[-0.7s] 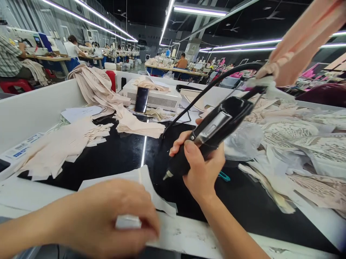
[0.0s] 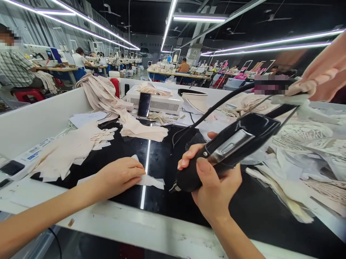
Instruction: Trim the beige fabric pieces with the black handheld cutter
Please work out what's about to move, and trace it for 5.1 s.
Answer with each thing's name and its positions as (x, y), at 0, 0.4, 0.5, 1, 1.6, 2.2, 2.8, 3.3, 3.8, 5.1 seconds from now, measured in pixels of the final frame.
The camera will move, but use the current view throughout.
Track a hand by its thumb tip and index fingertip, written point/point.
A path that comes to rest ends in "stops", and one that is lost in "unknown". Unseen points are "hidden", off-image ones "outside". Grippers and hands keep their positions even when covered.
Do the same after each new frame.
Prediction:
black handheld cutter: (226, 152) (215, 147) (215, 146) (214, 143) (215, 142) (212, 139) (216, 144) (217, 145) (219, 142) (201, 135)
pale beige fabric piece: (123, 175) (117, 177) (117, 177) (116, 178) (116, 178) (115, 178) (115, 179) (117, 179) (119, 179) (120, 179)
left hand: (141, 175)/(145, 177) (158, 186)/(158, 183) (158, 187)/(157, 185) (161, 184)/(153, 189) (159, 185)/(154, 191) (159, 184)/(153, 191) (159, 184)/(154, 191) (155, 184)/(148, 190) (150, 182)/(150, 187) (150, 185)/(153, 190)
right hand: (195, 154)/(208, 137) (186, 149)/(201, 133) (186, 149)/(201, 134) (188, 149)/(200, 132) (188, 149)/(200, 133) (186, 143)/(199, 129) (189, 147)/(202, 132) (188, 148)/(202, 133) (190, 146)/(205, 132) (175, 139)/(189, 130)

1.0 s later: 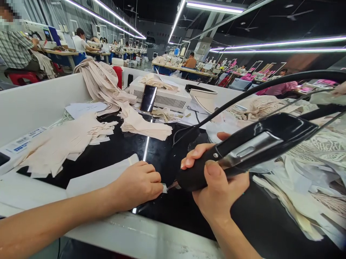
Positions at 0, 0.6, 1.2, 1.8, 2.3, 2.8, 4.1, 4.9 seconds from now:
black handheld cutter: (241, 153) (242, 151) (238, 147) (243, 154) (242, 155) (245, 152) (222, 140) (228, 143)
left hand: (161, 186)/(153, 190) (160, 187)/(154, 193) (159, 186)/(153, 192) (160, 186)/(153, 192) (155, 185)/(147, 191) (150, 182)/(149, 187) (150, 186)/(152, 191) (149, 186)/(153, 192)
right hand: (204, 156)/(219, 136) (204, 156)/(219, 137) (202, 149)/(218, 132) (206, 154)/(222, 136) (203, 154)/(220, 137) (206, 152)/(225, 136) (188, 143)/(203, 132) (195, 142)/(215, 130)

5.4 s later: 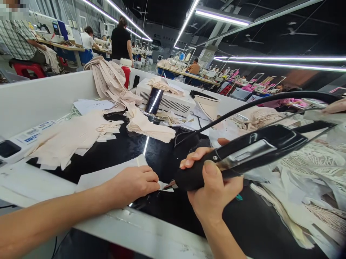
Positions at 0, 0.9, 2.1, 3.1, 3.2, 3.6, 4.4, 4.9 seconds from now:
black handheld cutter: (241, 157) (237, 159) (206, 139) (203, 138) (203, 138) (203, 138) (208, 146) (217, 147)
pale beige fabric piece: (120, 175) (122, 173) (127, 184) (125, 182) (125, 182) (124, 183) (124, 185) (130, 186)
left hand: (153, 187)/(154, 191) (151, 180)/(156, 184) (149, 178)/(160, 164) (147, 177)/(156, 168) (147, 177)/(156, 169) (147, 178)/(156, 169) (149, 179)/(157, 169) (149, 175)/(150, 171)
right hand: (202, 155)/(218, 141) (208, 154)/(223, 144) (191, 134)/(198, 134) (186, 134)/(196, 132) (187, 133)/(195, 132) (186, 132)/(195, 132) (187, 142)/(194, 140) (190, 144)/(201, 143)

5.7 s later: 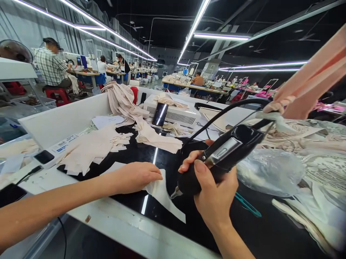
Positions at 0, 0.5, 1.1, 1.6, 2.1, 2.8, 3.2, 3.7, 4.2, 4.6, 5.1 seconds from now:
black handheld cutter: (219, 160) (243, 179) (253, 163) (209, 145) (209, 146) (213, 151) (222, 152) (215, 154) (214, 155) (241, 169) (242, 183)
pale beige fabric piece: (149, 183) (149, 189) (148, 190) (146, 190) (145, 190) (145, 191) (145, 190) (145, 189) (145, 190) (143, 187) (134, 182)
left hand: (146, 178)/(161, 182) (153, 175)/(163, 181) (154, 177)/(162, 183) (153, 178)/(163, 182) (154, 178)/(163, 182) (154, 178)/(161, 184) (154, 180)/(164, 187) (153, 183)/(162, 193) (152, 183)/(161, 194) (152, 182)/(161, 192) (155, 193)/(164, 202)
right hand: (193, 158)/(204, 147) (203, 171)/(214, 156) (205, 153)/(219, 144) (185, 139)/(195, 138) (186, 141)/(195, 139) (187, 145)/(197, 140) (193, 147)/(204, 141) (188, 149)/(199, 143) (186, 151)/(197, 144) (206, 162)/(219, 154) (211, 178)/(225, 166)

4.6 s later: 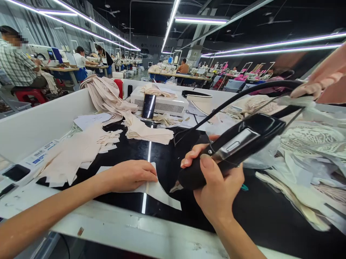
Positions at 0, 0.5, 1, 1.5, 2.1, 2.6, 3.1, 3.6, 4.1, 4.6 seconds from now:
pale beige fabric piece: (139, 183) (129, 180) (128, 180) (129, 181) (128, 181) (129, 181) (134, 183) (133, 181) (148, 126) (152, 131)
left hand: (148, 177)/(158, 185) (151, 187)/(161, 194) (149, 190)/(159, 199) (149, 190)/(160, 199) (149, 190)/(160, 199) (149, 190)/(161, 199) (151, 175)/(159, 179) (154, 160)/(153, 163) (142, 113)/(143, 112) (143, 123)/(140, 121)
right hand: (197, 150)/(209, 140) (203, 166)/(216, 152) (202, 162)/(213, 148) (186, 154)/(197, 147) (178, 148)/(189, 144) (175, 144)/(185, 142) (202, 144)/(223, 134) (162, 179)/(159, 182) (156, 125)/(156, 127) (162, 124)/(164, 122)

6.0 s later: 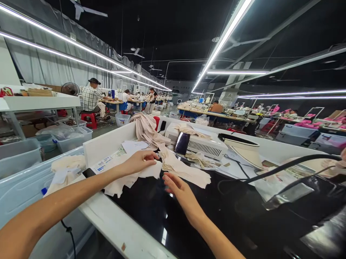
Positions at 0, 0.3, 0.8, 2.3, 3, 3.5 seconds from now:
pale beige fabric piece: (145, 169) (160, 189) (169, 203) (181, 196) (175, 206) (175, 207)
left hand: (155, 162)/(158, 161) (171, 176)/(171, 172) (184, 186)/(169, 191) (188, 209)/(171, 201) (182, 238)/(180, 219) (180, 238)/(183, 220)
right hand: (164, 175)/(162, 176) (169, 179)/(163, 185) (174, 195)/(168, 201) (180, 191)/(175, 195) (198, 205)/(179, 192) (214, 213)/(197, 199)

